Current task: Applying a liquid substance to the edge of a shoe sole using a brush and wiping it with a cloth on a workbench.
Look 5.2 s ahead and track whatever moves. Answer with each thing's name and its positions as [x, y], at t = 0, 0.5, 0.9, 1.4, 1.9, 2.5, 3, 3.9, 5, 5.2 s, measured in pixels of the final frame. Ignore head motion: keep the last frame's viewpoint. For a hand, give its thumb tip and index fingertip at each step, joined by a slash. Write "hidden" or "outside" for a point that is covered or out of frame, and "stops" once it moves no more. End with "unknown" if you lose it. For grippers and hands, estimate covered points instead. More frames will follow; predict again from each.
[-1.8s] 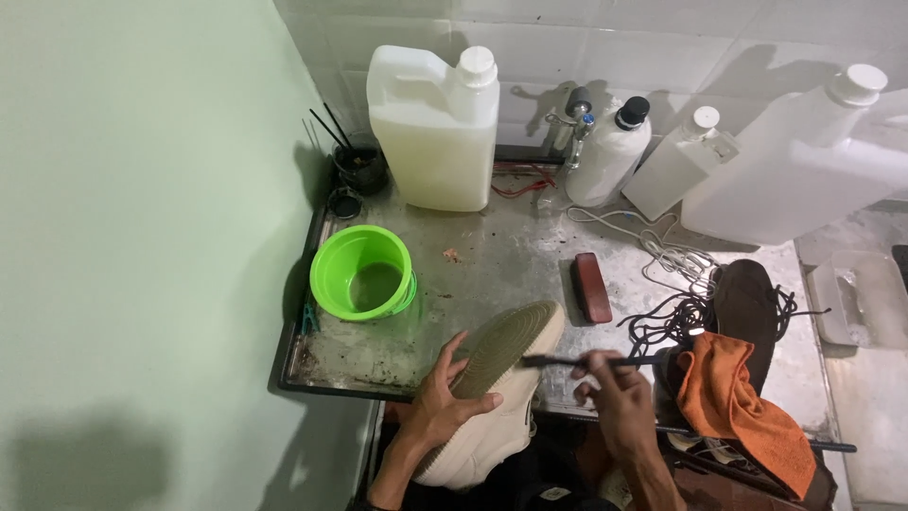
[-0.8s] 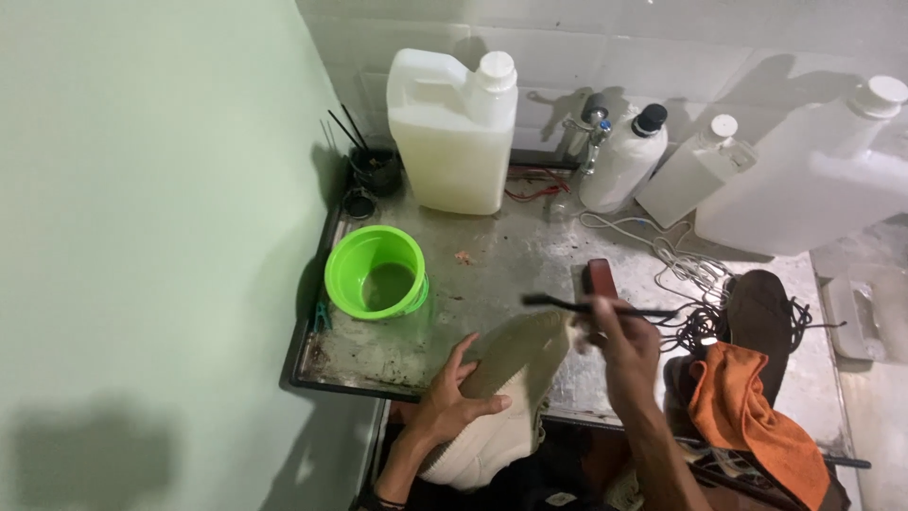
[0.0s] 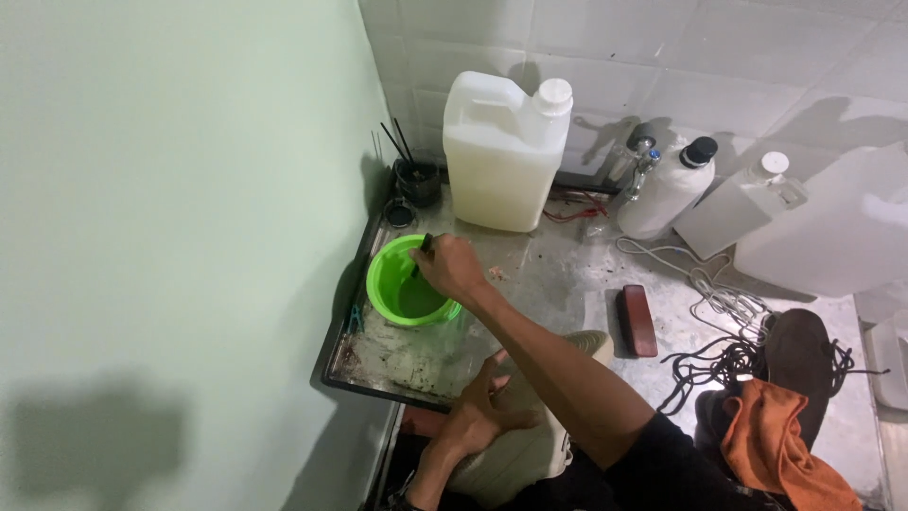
black toothbrush-style brush: [423, 257] [508, 276] [613, 411] [629, 398] [589, 411] [616, 397] [602, 409] [609, 399] [627, 398] [619, 403]
left hand: [538, 415]/[503, 350] [532, 419]/[505, 349] [532, 416]/[510, 348] [532, 429]/[514, 350] stops
right hand: [410, 253]/[431, 270] [502, 270]/[504, 282] [618, 416]/[610, 411] [641, 398]/[630, 398] [591, 409]/[586, 411] [614, 398]/[603, 405] [594, 413]/[586, 420] [600, 399]/[590, 405] [621, 396]/[611, 397] [618, 403]/[605, 406]

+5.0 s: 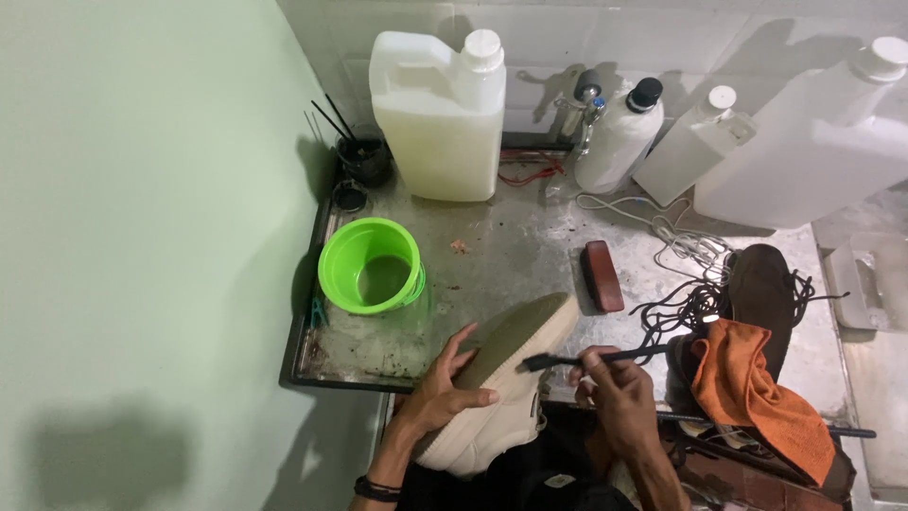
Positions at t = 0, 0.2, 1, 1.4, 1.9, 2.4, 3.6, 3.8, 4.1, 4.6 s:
black toothbrush-style brush: [593, 358] [586, 363] [588, 349] [569, 362] [561, 366] [586, 352] [577, 358] [594, 347] [594, 349] [563, 364]
right hand: [587, 356]/[578, 358] [585, 364]/[573, 368] [585, 349]/[574, 357] [562, 365]/[552, 374] [548, 370]/[536, 373] [576, 353]/[565, 363] [566, 359]/[554, 366] [584, 346]/[573, 348] [582, 346]/[572, 347] [555, 366]/[541, 375]

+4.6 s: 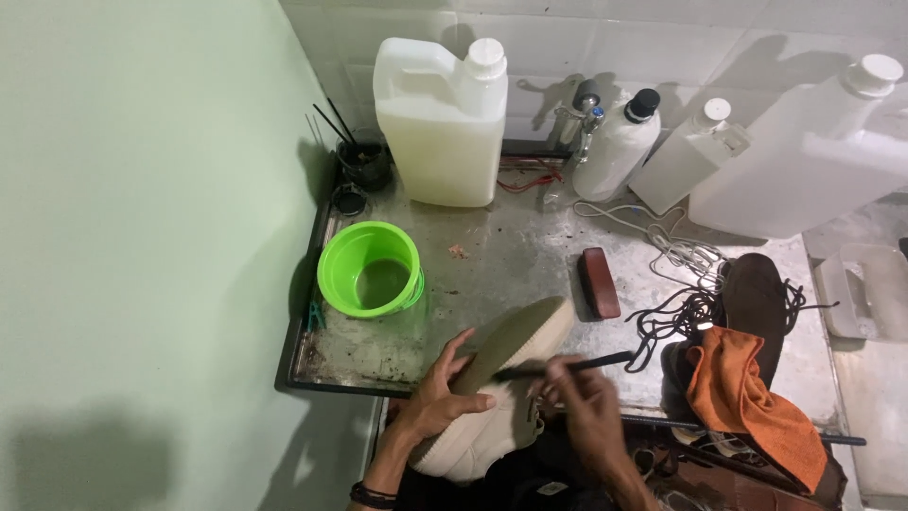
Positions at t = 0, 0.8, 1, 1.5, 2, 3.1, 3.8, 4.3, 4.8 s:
black toothbrush-style brush: [562, 368] [558, 374] [561, 371] [584, 360] [591, 355] [721, 333] [622, 331] [561, 329] [505, 415]
orange cloth: [743, 399] [743, 399] [743, 399] [743, 399] [743, 399] [743, 399] [633, 400] [538, 334] [494, 401]
left hand: [493, 402]/[474, 328] [495, 400]/[474, 328] [495, 401]/[474, 328] [491, 402]/[470, 328] [493, 399]/[473, 327] [491, 406]/[473, 330] [491, 417]/[480, 330] [490, 424]/[475, 332] [490, 406]/[474, 331]
right hand: [553, 370]/[540, 379] [545, 377]/[534, 380] [548, 370]/[533, 373] [580, 358]/[570, 364] [588, 353]/[580, 355] [667, 354]/[671, 339] [629, 412]/[621, 402] [564, 325]/[548, 336] [499, 420]/[498, 406]

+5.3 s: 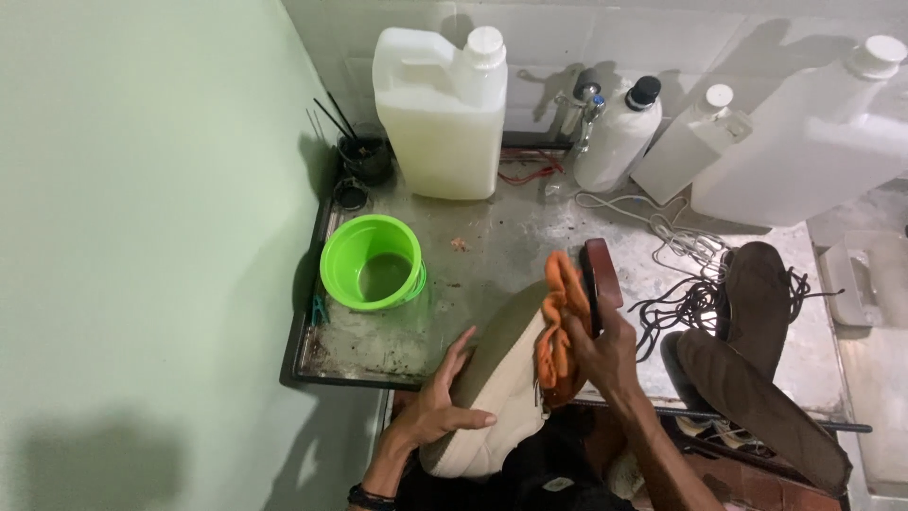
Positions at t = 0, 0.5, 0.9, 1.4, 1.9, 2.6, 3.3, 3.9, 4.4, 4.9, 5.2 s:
cream sneaker: [498, 389] [504, 370] [499, 390] [502, 374] [498, 386] [503, 397] [496, 399] [496, 398] [497, 394] [495, 392] [502, 393]
black toothbrush-style brush: [590, 295] [496, 400] [583, 285] [485, 439] [539, 373] [629, 263] [385, 243] [392, 260] [417, 267] [571, 333] [558, 375]
orange cloth: [560, 329] [487, 386] [558, 319] [473, 426] [610, 396] [741, 357] stops
left hand: [493, 418]/[475, 329] [488, 431]/[500, 395] [494, 422]/[473, 326] [448, 339]/[470, 314] [503, 378]/[483, 314] [513, 379]/[485, 331] [505, 375]/[472, 326] [506, 372]/[475, 323] [506, 372]/[476, 324] [501, 381]/[474, 321] [507, 388]/[485, 324]
right hand: [567, 314]/[578, 310] [503, 405]/[498, 388] [563, 293]/[579, 306] [492, 447]/[491, 434] [666, 378]/[681, 391] [608, 255]/[591, 252] [384, 236]/[384, 243] [400, 250]/[396, 253] [417, 265]/[438, 276] [587, 362]/[577, 340] [567, 395]/[557, 366]

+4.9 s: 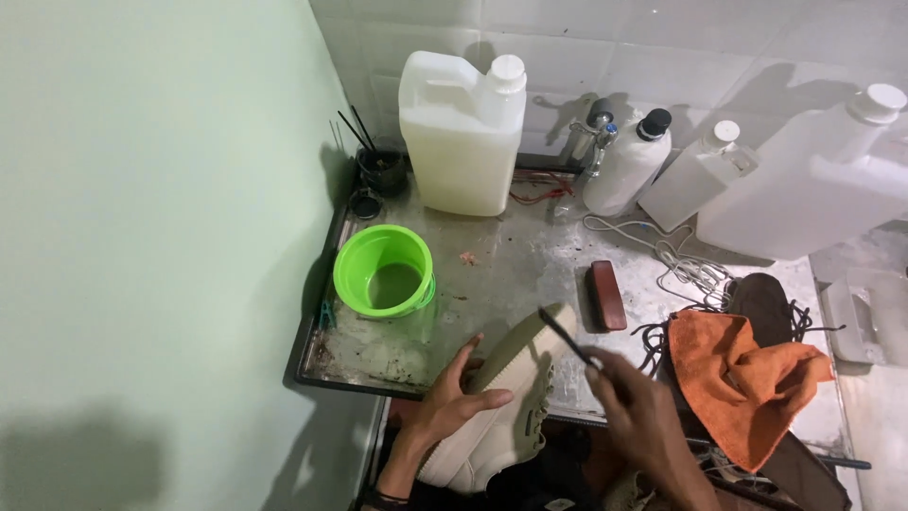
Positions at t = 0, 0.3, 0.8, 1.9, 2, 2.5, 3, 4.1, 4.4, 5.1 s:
black toothbrush-style brush: [577, 349] [563, 390] [567, 377] [579, 377] [560, 392] [556, 388] [545, 398] [555, 395] [565, 394] [577, 396]
right hand: [592, 379]/[582, 356] [571, 410]/[562, 380] [575, 388]/[568, 376] [586, 393]/[582, 372] [562, 411]/[554, 397] [563, 408]/[554, 385] [550, 417]/[542, 392] [556, 417]/[550, 389] [569, 414]/[566, 391] [584, 412]/[580, 395]

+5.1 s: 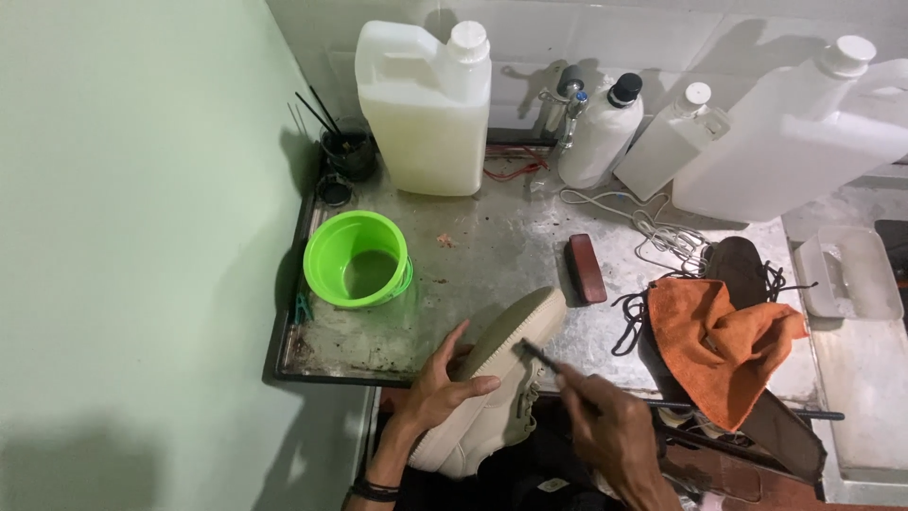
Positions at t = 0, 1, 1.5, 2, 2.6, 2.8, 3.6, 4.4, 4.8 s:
black toothbrush-style brush: [559, 372] [533, 376] [543, 367] [525, 381] [557, 375] [551, 375] [535, 371] [536, 370] [551, 353]
right hand: [566, 387]/[562, 371] [536, 396]/[528, 368] [549, 384]/[543, 383] [527, 397]/[520, 371] [559, 387]/[554, 364] [564, 392]/[559, 375] [547, 390]/[537, 372] [544, 383]/[539, 370] [559, 366]/[557, 357]

